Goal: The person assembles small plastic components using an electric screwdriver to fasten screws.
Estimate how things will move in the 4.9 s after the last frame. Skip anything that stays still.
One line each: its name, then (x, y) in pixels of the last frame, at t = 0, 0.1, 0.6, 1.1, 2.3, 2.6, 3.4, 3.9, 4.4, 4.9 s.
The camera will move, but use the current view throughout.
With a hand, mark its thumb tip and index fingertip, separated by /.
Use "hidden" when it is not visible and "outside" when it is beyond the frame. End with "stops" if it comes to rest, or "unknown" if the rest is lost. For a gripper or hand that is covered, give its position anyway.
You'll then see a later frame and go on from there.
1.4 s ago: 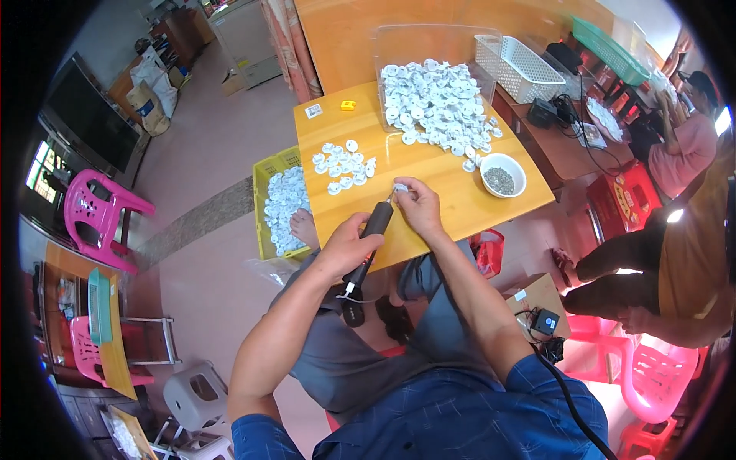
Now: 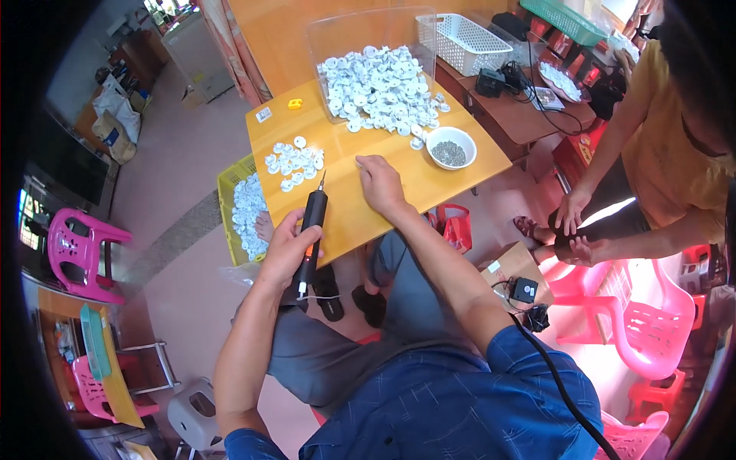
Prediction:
black electric screwdriver: (312, 228) (315, 225) (330, 207) (326, 212) (308, 240) (306, 213) (340, 216) (335, 221) (263, 235) (263, 236)
cardboard box: (514, 282) (514, 282) (514, 282) (514, 282) (514, 282) (493, 267) (487, 273) (483, 278) (486, 285) (484, 294)
left hand: (320, 229)/(316, 212) (321, 227)/(317, 209) (339, 210)/(322, 196) (335, 214)/(325, 198) (314, 255)/(308, 221) (310, 229)/(306, 196) (335, 236)/(345, 194) (334, 240)/(340, 201) (260, 230)/(267, 213) (258, 228)/(266, 213)
right hand: (362, 170)/(357, 160) (367, 168)/(361, 157) (382, 164)/(379, 159) (441, 142)/(436, 133) (483, 295)/(481, 291) (476, 297)/(476, 292) (432, 283)/(429, 283) (419, 269)/(415, 266) (424, 315)/(421, 312) (536, 303)/(534, 304)

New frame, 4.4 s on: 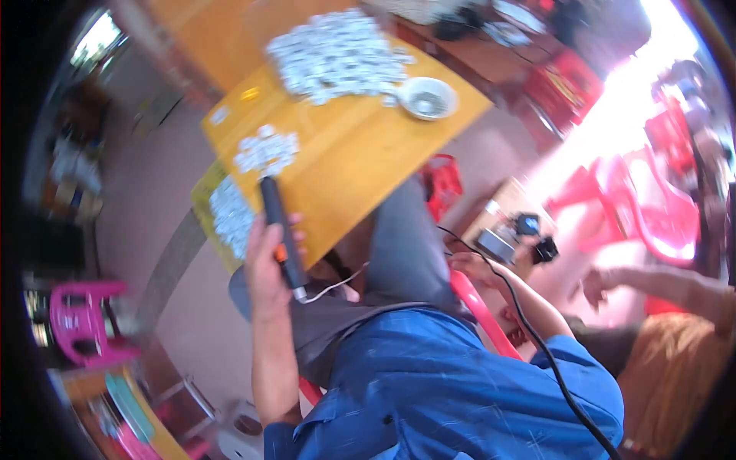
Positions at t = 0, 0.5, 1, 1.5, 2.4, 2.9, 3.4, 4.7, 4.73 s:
black electric screwdriver: (279, 230) (277, 232) (269, 224) (302, 226) (282, 213) (274, 221) (278, 204) (345, 172) (345, 172)
cardboard box: (509, 228) (509, 237) (503, 243) (504, 245) (514, 225) stops
left hand: (277, 226)/(277, 205) (274, 224)/(276, 204) (269, 214)/(266, 196) (304, 223)/(290, 203) (281, 205)/(282, 194) (272, 214)/(272, 208) (282, 200)/(267, 191) (224, 243)/(216, 243) (224, 250)/(216, 252)
right hand: (456, 270)/(450, 269) (558, 237)/(556, 239) (528, 212)/(534, 210) (523, 215)/(527, 217) (513, 127)/(512, 122) (502, 90)/(497, 91) (498, 83)/(499, 93) (506, 80)/(505, 89) (508, 80)/(507, 89)

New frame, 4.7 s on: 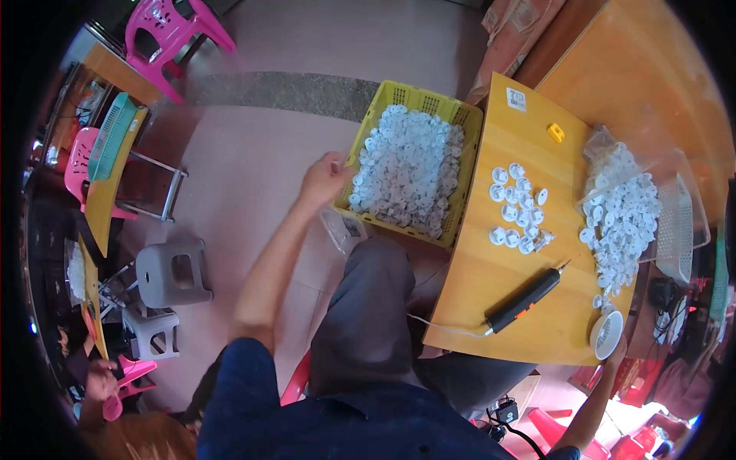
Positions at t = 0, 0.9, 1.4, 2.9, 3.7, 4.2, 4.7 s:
black electric screwdriver: (523, 300) (523, 300) (523, 300) (523, 300) (523, 300) (526, 281) (527, 303)
yellow crate of white parts: (408, 163) (407, 165) (382, 169) (398, 179) stops
left hand: (353, 170)/(340, 156) (349, 172)/(345, 165) (321, 176)/(316, 167) (467, 222)/(474, 210) (489, 237)/(487, 200) (516, 300)/(526, 259) (523, 318)/(527, 289)
right hand: (622, 333)/(614, 334) (628, 335)/(619, 338) (631, 346)/(620, 350) (618, 323)/(607, 331) (625, 343)/(624, 338) (520, 427)/(517, 427) (594, 359)/(592, 357)

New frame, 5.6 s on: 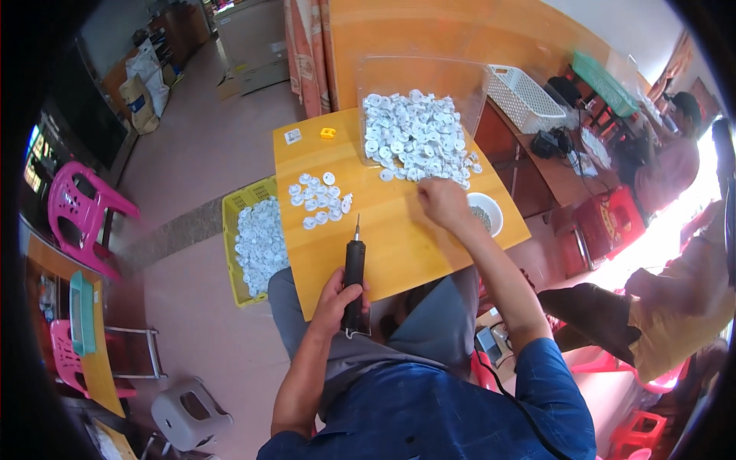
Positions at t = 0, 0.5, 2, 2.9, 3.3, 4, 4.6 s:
black electric screwdriver: (353, 279) (353, 276) (358, 271) (363, 266) (368, 267) (381, 267) (379, 265)
left hand: (360, 286)/(359, 274) (360, 280)/(359, 269) (368, 273)/(367, 265) (372, 269)/(372, 256) (379, 270)/(378, 259) (388, 264)/(388, 260) (382, 260)/(388, 259)
right hand: (423, 195)/(426, 194) (397, 184)/(401, 185) (406, 183)/(414, 183) (412, 182)/(418, 182) (396, 197)/(396, 199) (395, 198)/(394, 197) (394, 205)/(393, 200)

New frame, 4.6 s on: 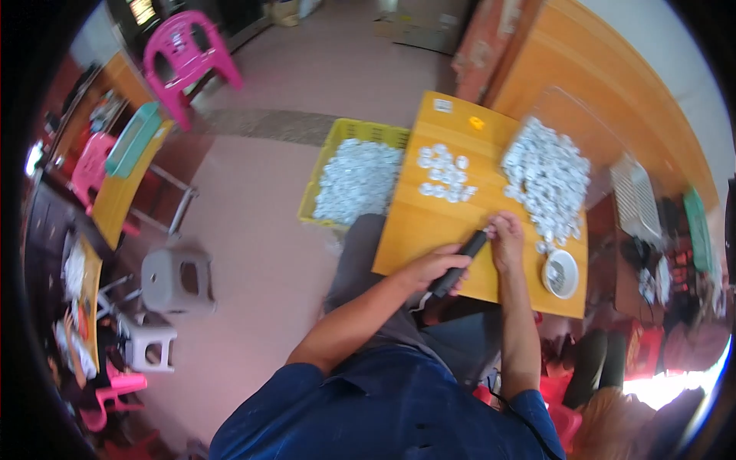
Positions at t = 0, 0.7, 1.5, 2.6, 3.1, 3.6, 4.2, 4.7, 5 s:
black electric screwdriver: (460, 261) (442, 265) (437, 265) (439, 271) (439, 268) stops
small white plastic disc: (551, 273) (551, 273) (551, 273) (551, 273) (551, 273) (551, 273) (557, 265) (561, 258) (564, 254)
left hand: (467, 259)/(470, 260) (451, 267)/(452, 266) (447, 266)/(449, 264) (449, 276)/(451, 268) (447, 274)/(450, 267) stops
right hand: (498, 218)/(499, 214) (489, 220)/(489, 219) (485, 222)/(484, 222) (483, 222)/(482, 221) (519, 332)/(515, 336) (452, 449)/(459, 457) (555, 280)/(560, 277) (543, 271)/(546, 264) (569, 260)/(566, 251)

